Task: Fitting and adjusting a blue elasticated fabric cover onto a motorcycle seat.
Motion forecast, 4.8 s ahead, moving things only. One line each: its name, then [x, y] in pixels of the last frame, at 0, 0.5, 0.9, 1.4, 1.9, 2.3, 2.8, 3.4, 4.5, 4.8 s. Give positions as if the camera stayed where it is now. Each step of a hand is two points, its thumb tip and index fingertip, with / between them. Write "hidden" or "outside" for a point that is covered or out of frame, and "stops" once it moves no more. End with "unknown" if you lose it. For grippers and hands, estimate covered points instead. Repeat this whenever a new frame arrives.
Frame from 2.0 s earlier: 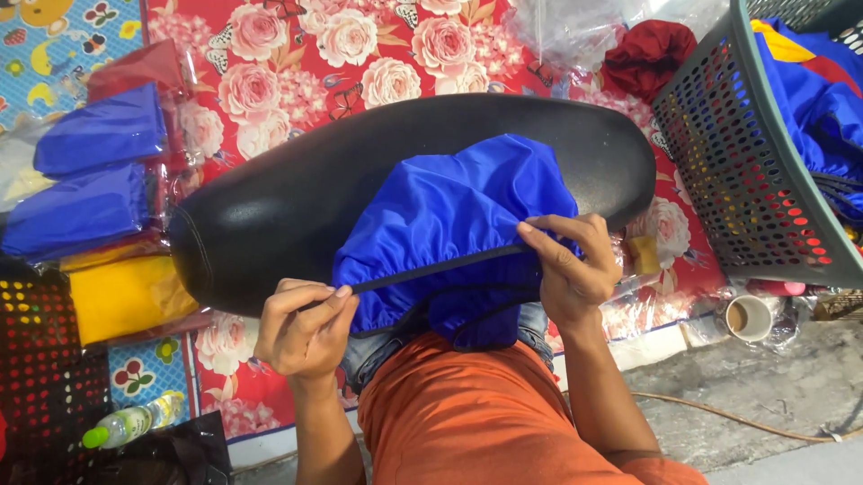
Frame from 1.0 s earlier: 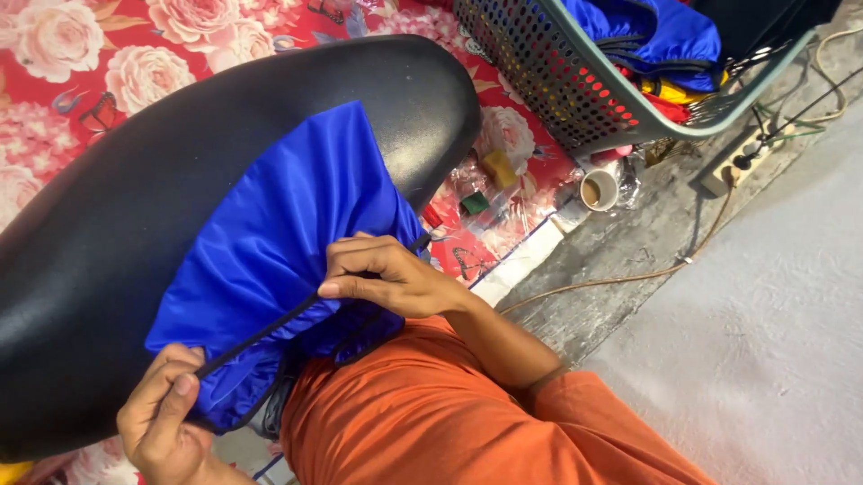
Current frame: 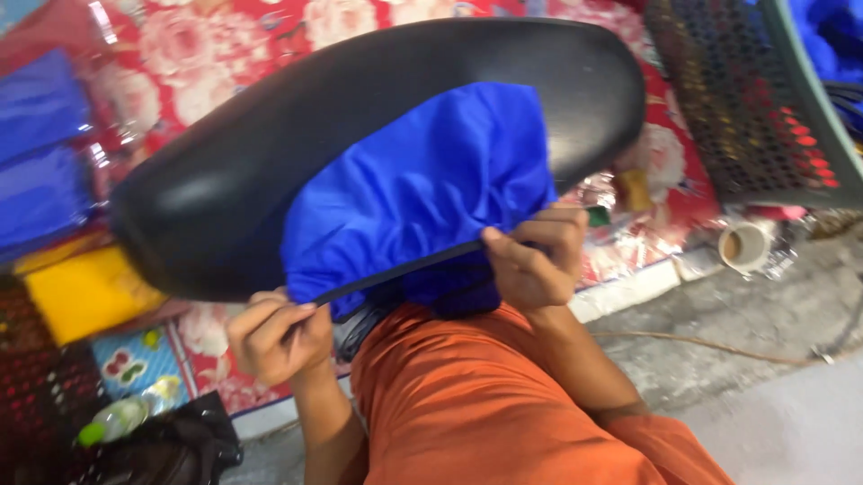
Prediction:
blue elasticated fabric seat cover: [425, 202] [407, 212] [430, 209] [431, 181] [414, 208] [409, 216] [411, 214] [410, 205] [404, 203] [400, 202]
left hand: [315, 286]/[308, 304] [264, 296]/[277, 321] [344, 277]/[328, 276] [406, 262]/[405, 260] [331, 261]/[337, 297] [317, 264]/[319, 303] [312, 266]/[322, 299] [370, 273]/[374, 280] [434, 253]/[445, 246] [410, 244]/[428, 242]
right hand: [483, 226]/[483, 238] [506, 218]/[506, 232] [442, 240]/[442, 235] [425, 255]/[427, 248] [448, 253]/[445, 252] [457, 249]/[455, 261] [476, 236]/[475, 238] [474, 224]/[469, 227] [469, 230]/[477, 241] [435, 267]/[443, 223]

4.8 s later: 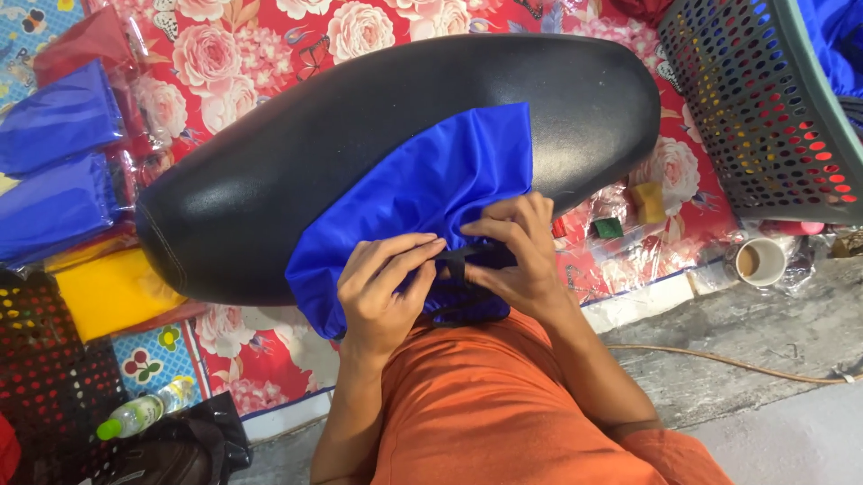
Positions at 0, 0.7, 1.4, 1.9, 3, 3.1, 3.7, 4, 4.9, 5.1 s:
blue elasticated fabric seat cover: [418, 202] [411, 210] [409, 207] [408, 206] [407, 213] [403, 211] [406, 218] [403, 218] [394, 210] [396, 218]
left hand: [427, 244]/[445, 241] [425, 261]/[438, 265] [412, 245]/[413, 246] [441, 250]/[432, 247] [344, 259]/[347, 268] [367, 259]/[368, 265] [356, 243]/[367, 267] [376, 253]/[379, 265] [411, 250]/[424, 251] [380, 240]/[384, 267]
right hand: [450, 266]/[459, 224] [468, 222]/[477, 274] [457, 240]/[451, 235] [475, 226]/[470, 239] [512, 200]/[514, 209] [486, 217]/[483, 213] [483, 207]/[487, 234] [466, 227]/[466, 235] [464, 243]/[471, 250] [481, 219]/[479, 236]

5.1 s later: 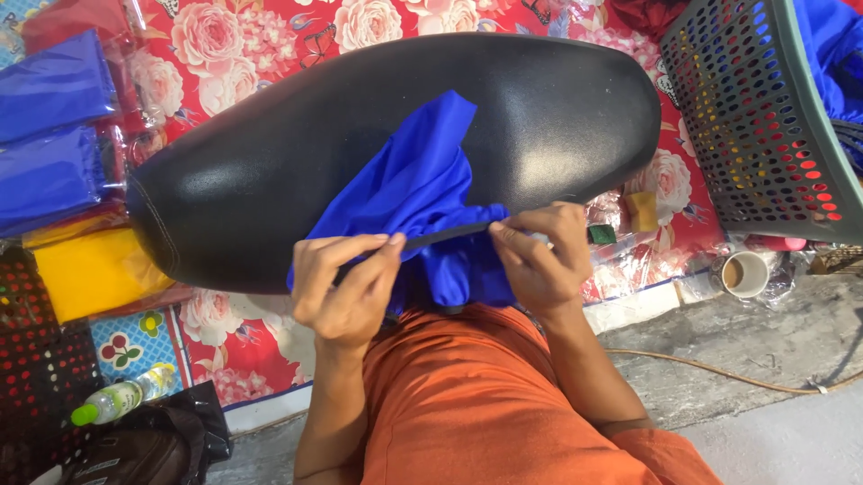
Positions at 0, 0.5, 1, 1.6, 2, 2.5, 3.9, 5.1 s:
blue elasticated fabric seat cover: [411, 209] [410, 223] [413, 224] [415, 230] [413, 225] [414, 224] [399, 224] [401, 215]
left hand: [396, 229]/[397, 256] [349, 246]/[352, 263] [375, 251]/[378, 248] [350, 236]/[362, 259] [393, 264]/[387, 255] [360, 269]/[347, 214] [373, 243]/[378, 252] [420, 262]/[412, 230]
right hand: [495, 215]/[493, 231] [527, 201]/[529, 222] [501, 206]/[494, 199] [509, 195]/[514, 228] [480, 230]/[475, 224] [503, 210]/[513, 224] [475, 235]/[469, 232] [500, 217]/[504, 232]

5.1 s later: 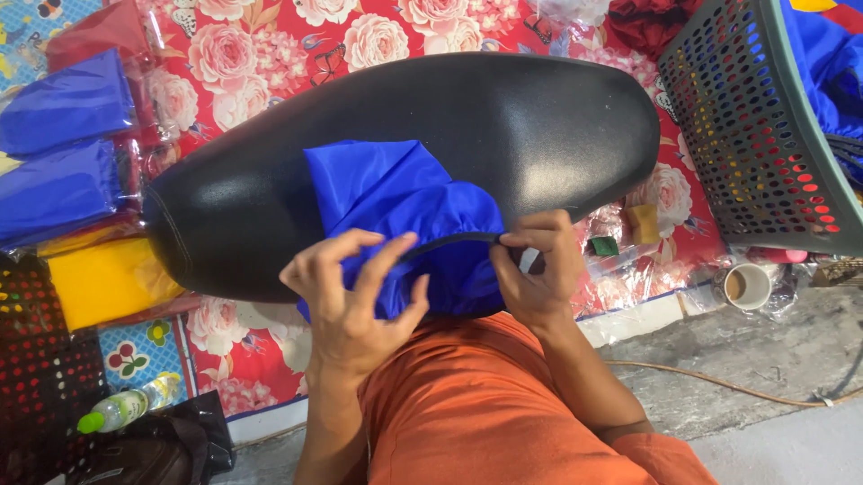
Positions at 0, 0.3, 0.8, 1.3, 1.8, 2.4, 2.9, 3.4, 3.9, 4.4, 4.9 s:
blue elasticated fabric seat cover: [405, 222] [395, 211] [427, 228] [427, 225] [411, 233] [415, 236] [415, 233] [396, 233] [396, 233] [390, 230] [388, 231]
left hand: [423, 267]/[416, 235] [425, 223]/[425, 219] [372, 232]/[377, 236] [337, 245]/[346, 250] [383, 247]/[388, 264] [361, 238]/[370, 275] [369, 243]/[382, 274] [386, 246]/[399, 270] [375, 236]/[387, 263] [380, 242]/[396, 267] [384, 242]/[401, 265]
right hand: [501, 225]/[505, 239] [452, 271]/[467, 247] [537, 216]/[544, 233] [549, 196]/[552, 215] [479, 245]/[477, 244] [493, 217]/[505, 251] [490, 221]/[495, 249] [418, 279]/[424, 259] [449, 331]/[455, 337] [410, 285]/[418, 263] [429, 256]/[431, 265]

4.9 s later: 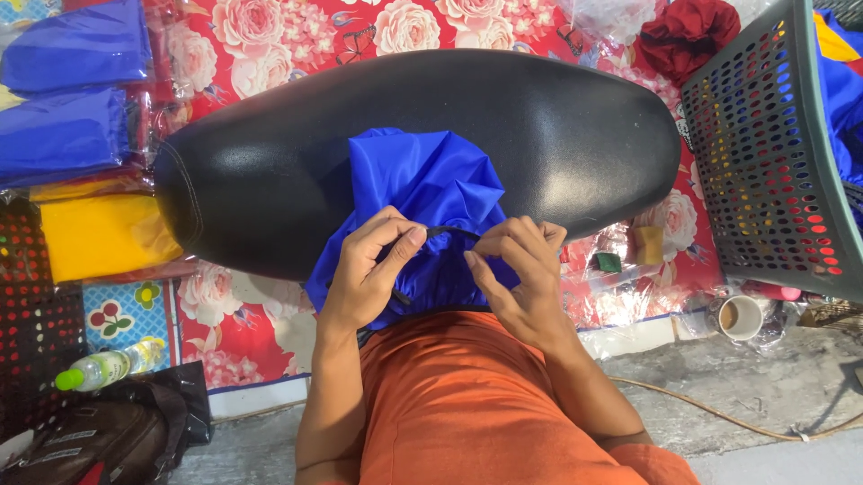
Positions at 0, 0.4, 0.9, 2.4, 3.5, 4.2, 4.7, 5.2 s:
blue elasticated fabric seat cover: [425, 216] [423, 217] [422, 216] [425, 218] [422, 218] [448, 216] [459, 219] [475, 216]
left hand: [421, 226]/[432, 252] [420, 228]/[433, 251] [420, 229]/[436, 248] [416, 227]/[425, 252] [412, 226]/[423, 249] [461, 268]/[455, 226] [441, 222]/[441, 237] [388, 237]/[393, 251]
right hand: [466, 246]/[466, 256] [453, 252]/[457, 248] [451, 250]/[449, 251] [479, 267]/[489, 250] [475, 271]/[491, 249] [542, 226]/[547, 247] [547, 230]/[546, 247] [576, 220]/[568, 233]

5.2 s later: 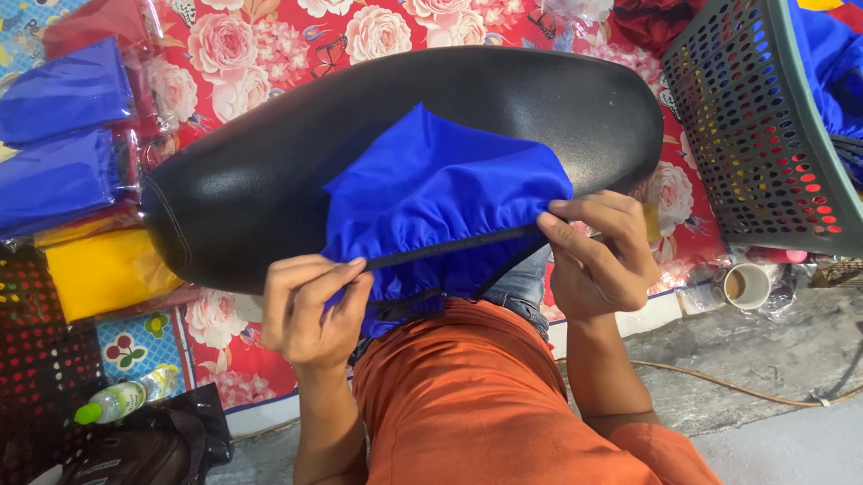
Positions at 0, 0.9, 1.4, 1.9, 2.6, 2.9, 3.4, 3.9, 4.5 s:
blue elasticated fabric seat cover: [438, 216] [426, 220] [424, 224] [417, 230] [416, 223] [410, 215] [412, 209] [446, 210] [434, 209]
left hand: [355, 246]/[361, 259] [385, 230]/[383, 246] [359, 237]/[359, 251] [370, 226]/[377, 256] [408, 265]/[398, 255] [335, 242]/[348, 246] [449, 240]/[444, 245] [373, 247]/[372, 260] [314, 242]/[319, 255]
right hand: [540, 208]/[534, 222] [521, 206]/[517, 214] [526, 198]/[527, 209] [491, 203]/[496, 239] [464, 246]/[466, 224] [494, 222]/[498, 234] [487, 232]/[506, 249] [527, 210]/[530, 222] [543, 188]/[547, 198]

